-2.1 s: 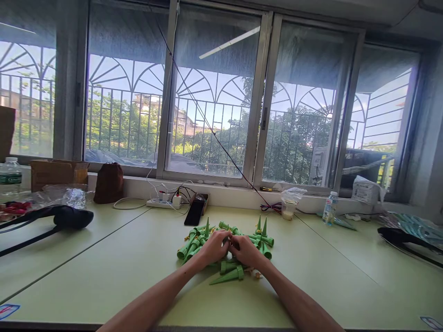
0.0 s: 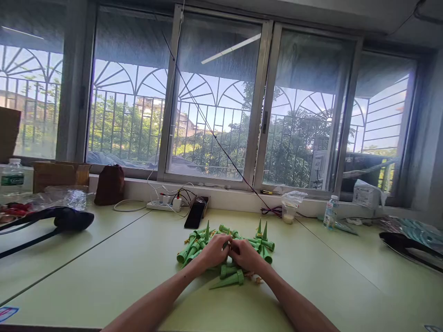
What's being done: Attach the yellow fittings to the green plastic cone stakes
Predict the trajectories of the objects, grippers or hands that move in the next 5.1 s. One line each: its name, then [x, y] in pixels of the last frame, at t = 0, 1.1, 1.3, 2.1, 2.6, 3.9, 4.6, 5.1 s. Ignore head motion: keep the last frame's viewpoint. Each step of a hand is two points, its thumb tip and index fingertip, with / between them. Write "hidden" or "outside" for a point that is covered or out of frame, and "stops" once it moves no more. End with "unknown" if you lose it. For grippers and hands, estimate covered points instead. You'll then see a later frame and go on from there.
left hand: [227, 246]/[232, 249] [226, 248]/[232, 249] [227, 247]/[232, 250] [228, 247]/[232, 249] [227, 247]/[232, 248] [229, 249]/[238, 233] [228, 248]/[236, 232] [227, 246]/[235, 231]
right hand: [231, 251]/[232, 255] [230, 252]/[232, 256] [231, 252]/[232, 256] [231, 252]/[231, 256] [231, 252]/[231, 256] [232, 240]/[232, 249] stops

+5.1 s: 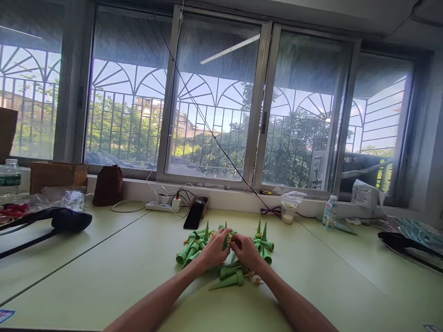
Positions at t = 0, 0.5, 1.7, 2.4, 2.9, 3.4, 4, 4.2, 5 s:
left hand: [227, 247]/[234, 231] [227, 246]/[234, 231] [227, 245]/[233, 231] [228, 244]/[232, 242] stops

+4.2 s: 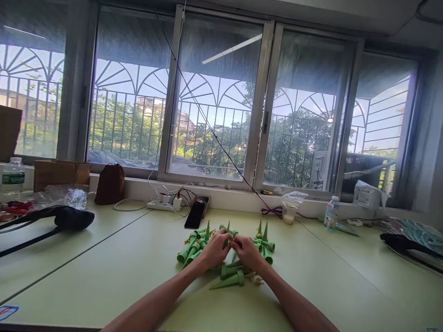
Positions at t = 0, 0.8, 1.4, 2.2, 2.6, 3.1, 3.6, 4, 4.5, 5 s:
green plastic cone stake: [227, 235] [227, 235] [227, 235] [227, 235] [225, 233] [226, 230] [226, 229] [225, 229] [226, 230] [222, 227]
small yellow fitting: [230, 242] [231, 242] [232, 240] [232, 240] [231, 237] [233, 235] [233, 234] [232, 234] [233, 235] [230, 231]
left hand: [230, 244]/[233, 244] [230, 244]/[234, 244] [231, 243]/[234, 243] [231, 243]/[235, 243] [231, 239]/[233, 236] [230, 237]/[233, 233] [232, 235]/[232, 234] [231, 235]/[231, 234] [232, 236]/[231, 236] [229, 232]/[228, 230]
right hand: [232, 242]/[234, 250] [232, 243]/[234, 250] [232, 241]/[234, 251] [232, 239]/[236, 251] [236, 232]/[236, 246] [237, 231]/[237, 244] [237, 231]/[237, 244] [238, 230]/[236, 243] stops

